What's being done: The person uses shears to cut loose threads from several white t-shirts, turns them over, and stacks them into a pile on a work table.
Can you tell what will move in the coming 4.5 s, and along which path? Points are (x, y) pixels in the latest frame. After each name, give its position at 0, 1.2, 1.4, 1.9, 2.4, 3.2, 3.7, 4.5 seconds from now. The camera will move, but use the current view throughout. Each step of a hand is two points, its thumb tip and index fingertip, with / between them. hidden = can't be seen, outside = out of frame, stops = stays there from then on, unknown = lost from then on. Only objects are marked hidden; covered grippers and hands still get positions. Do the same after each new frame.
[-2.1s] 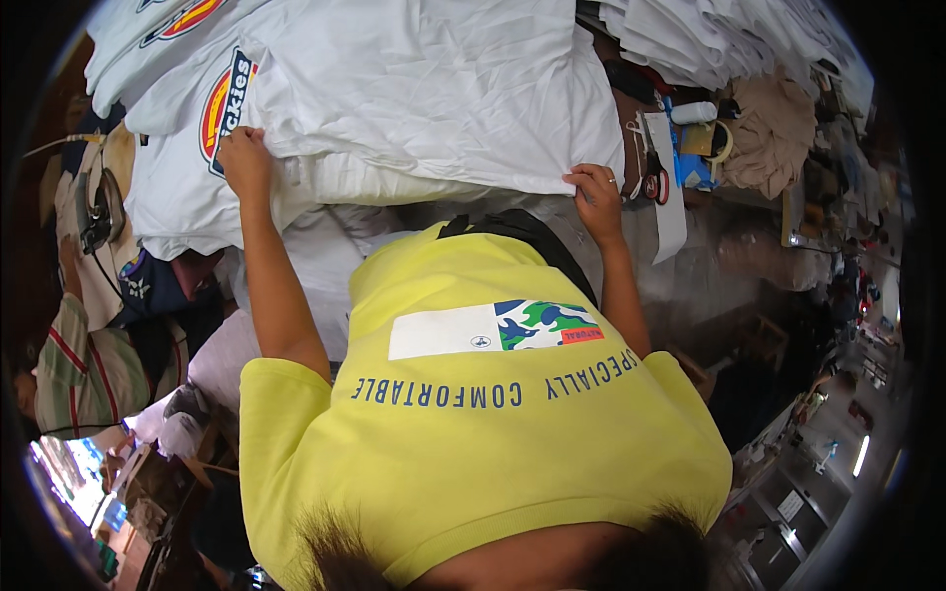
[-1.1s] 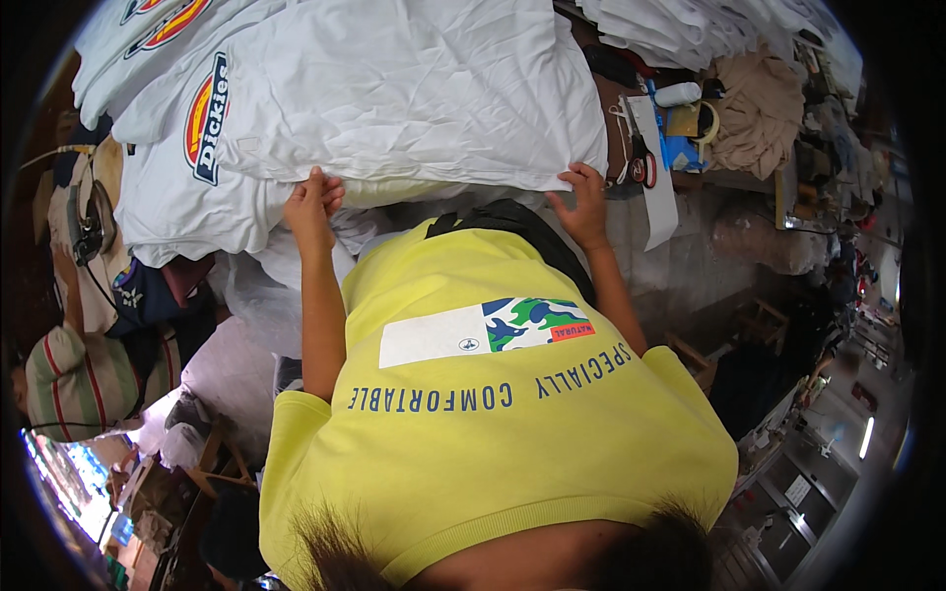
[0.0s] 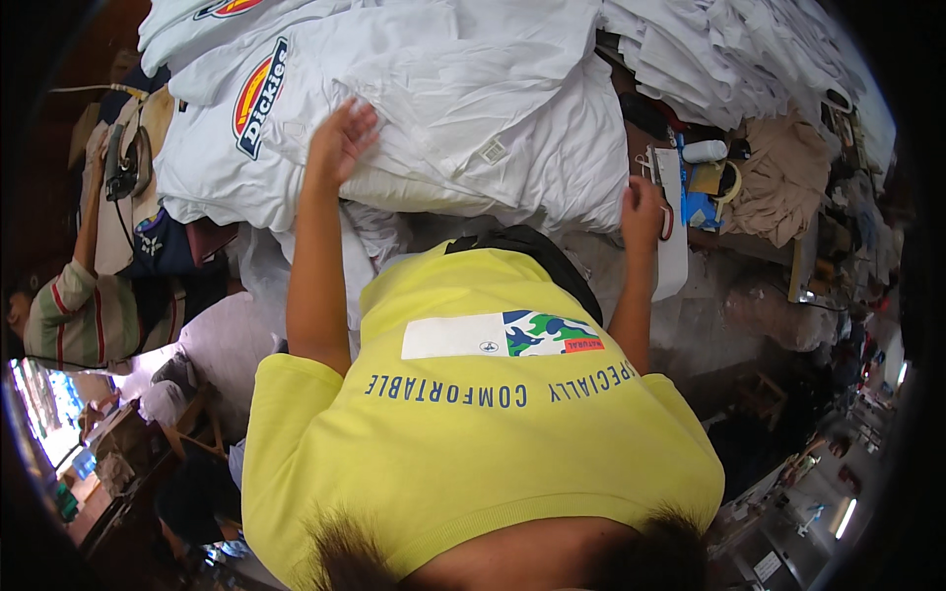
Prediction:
white t-shirt: (451, 86) (462, 87) (459, 85) (460, 82) (459, 76) (455, 70) (453, 65) (451, 63)
shears with black and red handles: (658, 199) (507, 192) (500, 188) (504, 184) (510, 187) (498, 166) (491, 159) (490, 157)
left hand: (345, 106)/(357, 100) (464, 175)/(454, 149) (466, 177)/(456, 151) (468, 171)/(460, 149) (464, 162)/(447, 134) (461, 154)/(446, 124) (453, 146)/(434, 117) (446, 141)/(424, 110)
right hand: (628, 189)/(633, 179) (512, 239)/(525, 193) (506, 234)/(519, 188) (513, 233)/(528, 191) (517, 225)/(527, 194) (497, 214)/(518, 173) (496, 206)/(514, 168) (492, 201)/(511, 164)

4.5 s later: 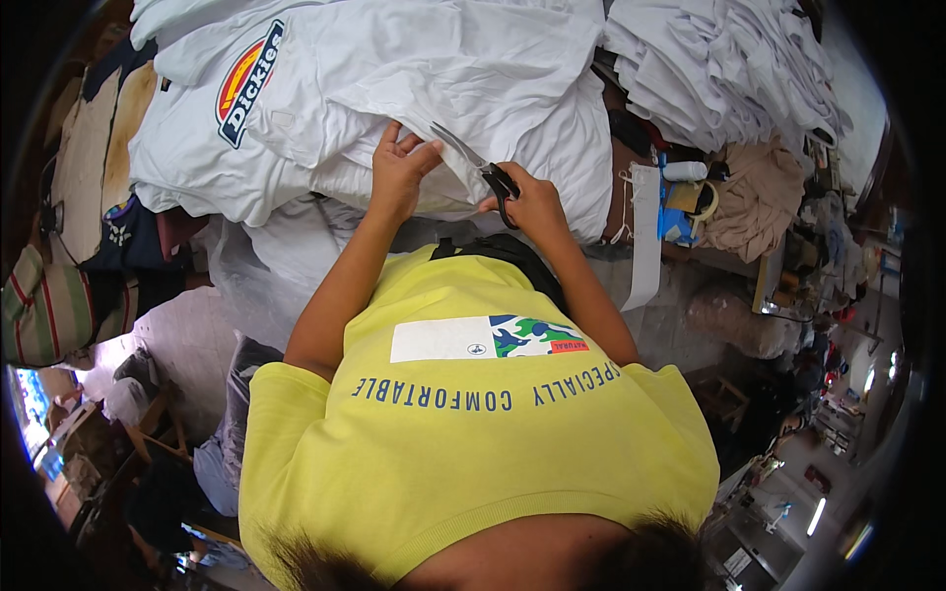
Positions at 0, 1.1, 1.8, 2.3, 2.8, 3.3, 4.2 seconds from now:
white t-shirt: (451, 65) (441, 56) (435, 57) stops
shears with black and red handles: (480, 164) (466, 147) (459, 146) (453, 142) (447, 137) (435, 130) (441, 137)
left hand: (439, 145)/(417, 111) (420, 131)/(402, 103) (403, 123)/(383, 97) (396, 121)/(377, 94) (391, 121)/(373, 94) (395, 122)/(375, 96) (403, 130)/(383, 100)
right hand: (479, 207)/(500, 171) (470, 188)/(483, 152) (460, 188)/(476, 149) (457, 180)/(468, 143) (452, 174)/(461, 138) (437, 174)/(454, 132) (445, 178)/(459, 138)

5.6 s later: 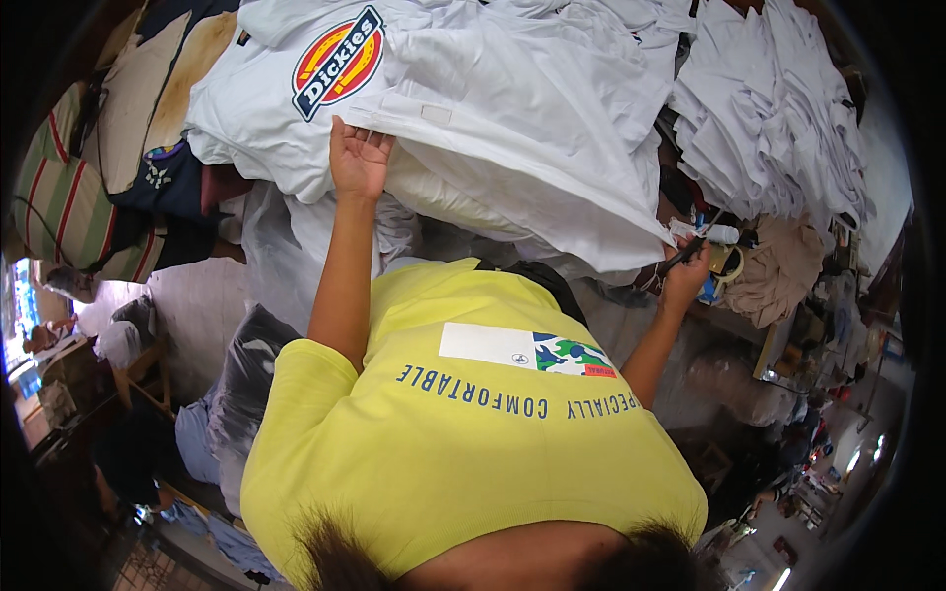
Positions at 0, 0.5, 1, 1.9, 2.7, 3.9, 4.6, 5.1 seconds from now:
white t-shirt: (525, 126) (520, 123) (517, 124) (534, 133) (573, 155) (521, 115) (520, 88) (519, 110)
shears with black and red handles: (690, 248) (692, 236) (670, 270) (659, 249) hidden hidden hidden (646, 260)
left hand: (334, 118)/(362, 103) (372, 135)/(369, 135) (395, 143)/(410, 117) (400, 94)/(406, 84) (286, 150)/(304, 142) (389, 152)/(384, 142) (555, 178)/(560, 193) (529, 219)/(529, 194)
right hand: (665, 239)/(686, 233) (676, 244)/(696, 227) (660, 277)/(682, 276) (650, 254)/(666, 257) (737, 300)/(738, 294) (561, 111)/(565, 99) outside (653, 260)/(665, 258)

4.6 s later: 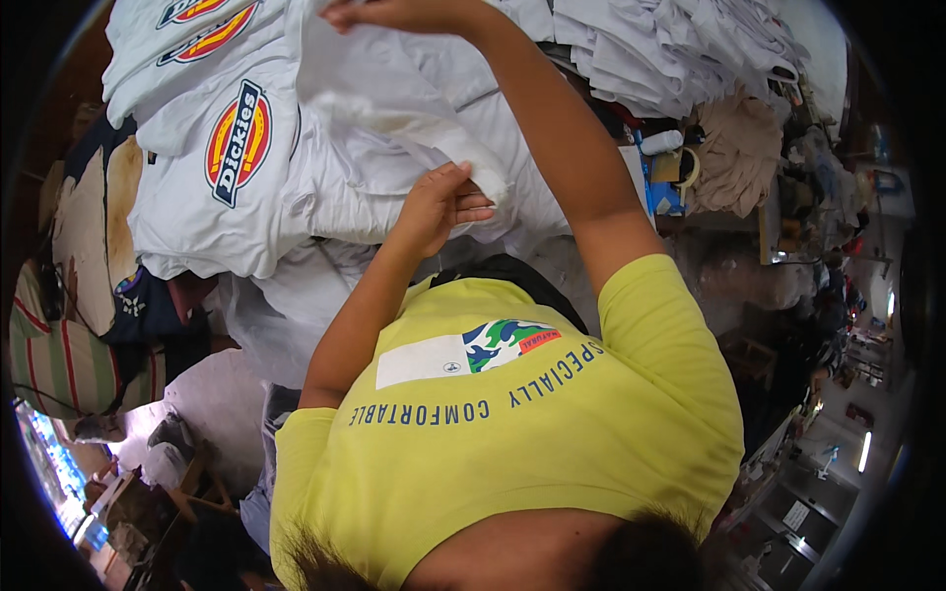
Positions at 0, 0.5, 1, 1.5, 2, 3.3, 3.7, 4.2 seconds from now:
white t-shirt: (392, 96) (412, 112) (415, 116) (418, 119) (422, 117) (414, 122) (412, 121) (407, 118)
shears with black and red handles: hidden (607, 202) (613, 216) (593, 277) (620, 271) (504, 229) (497, 223) (491, 218)
left hand: (466, 164)/(479, 175) (462, 211)/(456, 187) (476, 220)/(460, 191) (475, 223)/(451, 188) (466, 219)/(459, 199) (468, 219)/(442, 176) (469, 219)/(441, 175) (458, 212)/(433, 172)
right hand: (349, 16)/outside (612, 199)/(624, 192) (601, 220)/(608, 207) (619, 289)/(606, 267) (605, 273)/(614, 239) (506, 269)/(521, 225) (501, 264)/(513, 221) (495, 259)/(507, 212)

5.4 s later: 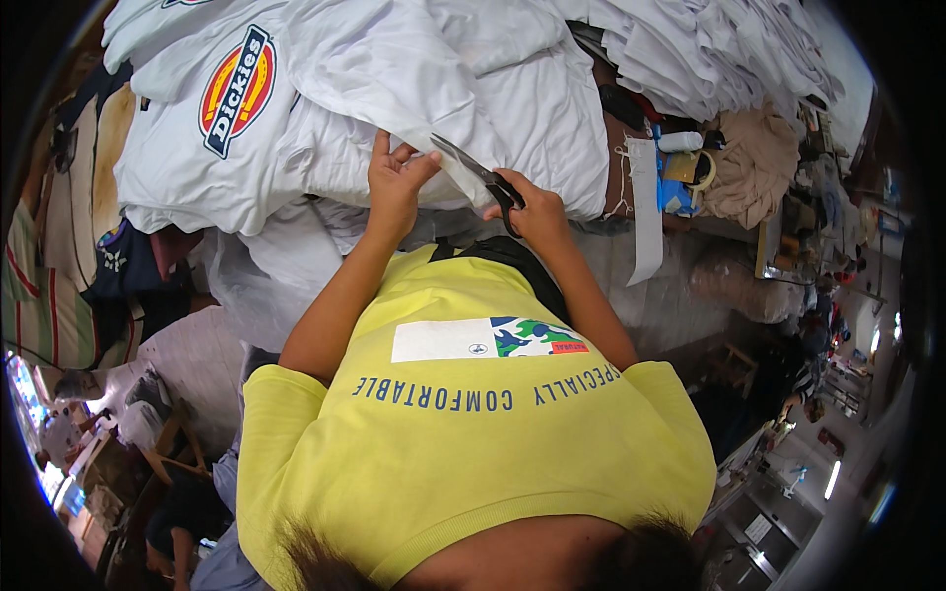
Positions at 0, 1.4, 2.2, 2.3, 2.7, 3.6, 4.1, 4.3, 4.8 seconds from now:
white t-shirt: (414, 66) (449, 77) (475, 93) (464, 97) (461, 96) (489, 94) (437, 175) (493, 203) (448, 124)
shears with black and red handles: (485, 176) (643, 184) (638, 200) stops
left hand: (439, 158)/(407, 116) (538, 174)/(538, 160) (439, 169)/(460, 164) (449, 203)/(476, 206) (474, 240)/(491, 230) (405, 114)/(404, 102) (398, 144)/(397, 107) (389, 234)/(382, 215) (112, 65)/(133, 28)
right hand: (486, 214)/(500, 172) (642, 178)/(644, 171) (477, 120)/(463, 108) (496, 96)/(496, 76) (524, 68)/(523, 54) (563, 130)/(567, 118) (486, 170)/(471, 146) (542, 207)/(523, 193) (782, 95)/(770, 70)

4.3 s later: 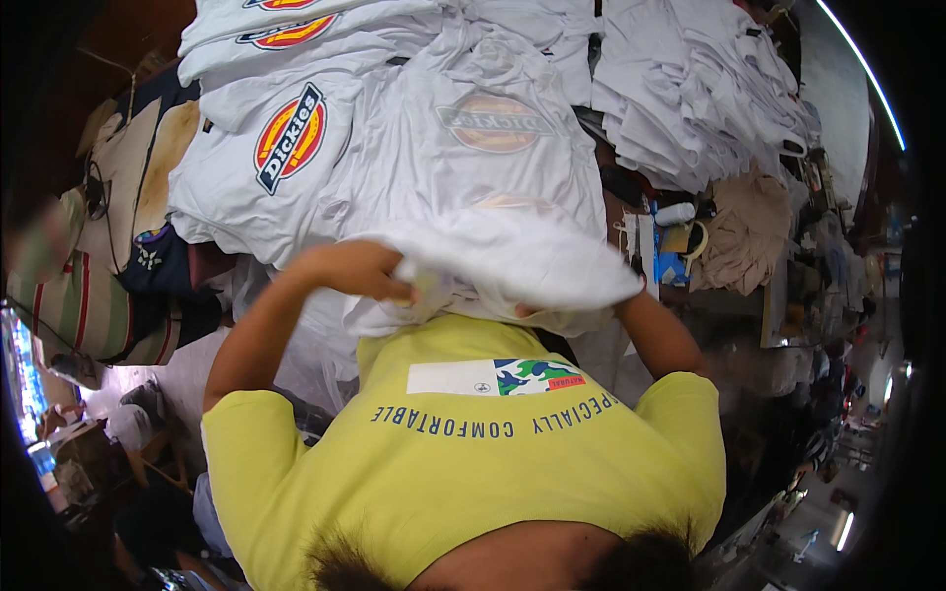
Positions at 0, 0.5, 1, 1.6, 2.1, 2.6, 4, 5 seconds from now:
white t-shirt: (495, 263) (458, 188) (453, 148) (469, 131) (524, 104) (575, 81) (655, 86) (503, 145)
left hand: (405, 280)/(401, 265) (200, 79)/(221, 54) (346, 215)/(338, 188) (419, 210)/(412, 195) (546, 241)/(548, 230) outside unknown
right hand: (538, 269)/(524, 258) (752, 146)/(740, 125) (507, 222)/(511, 193) (460, 241)/(474, 176) outside (801, 90)/(822, 113) unknown

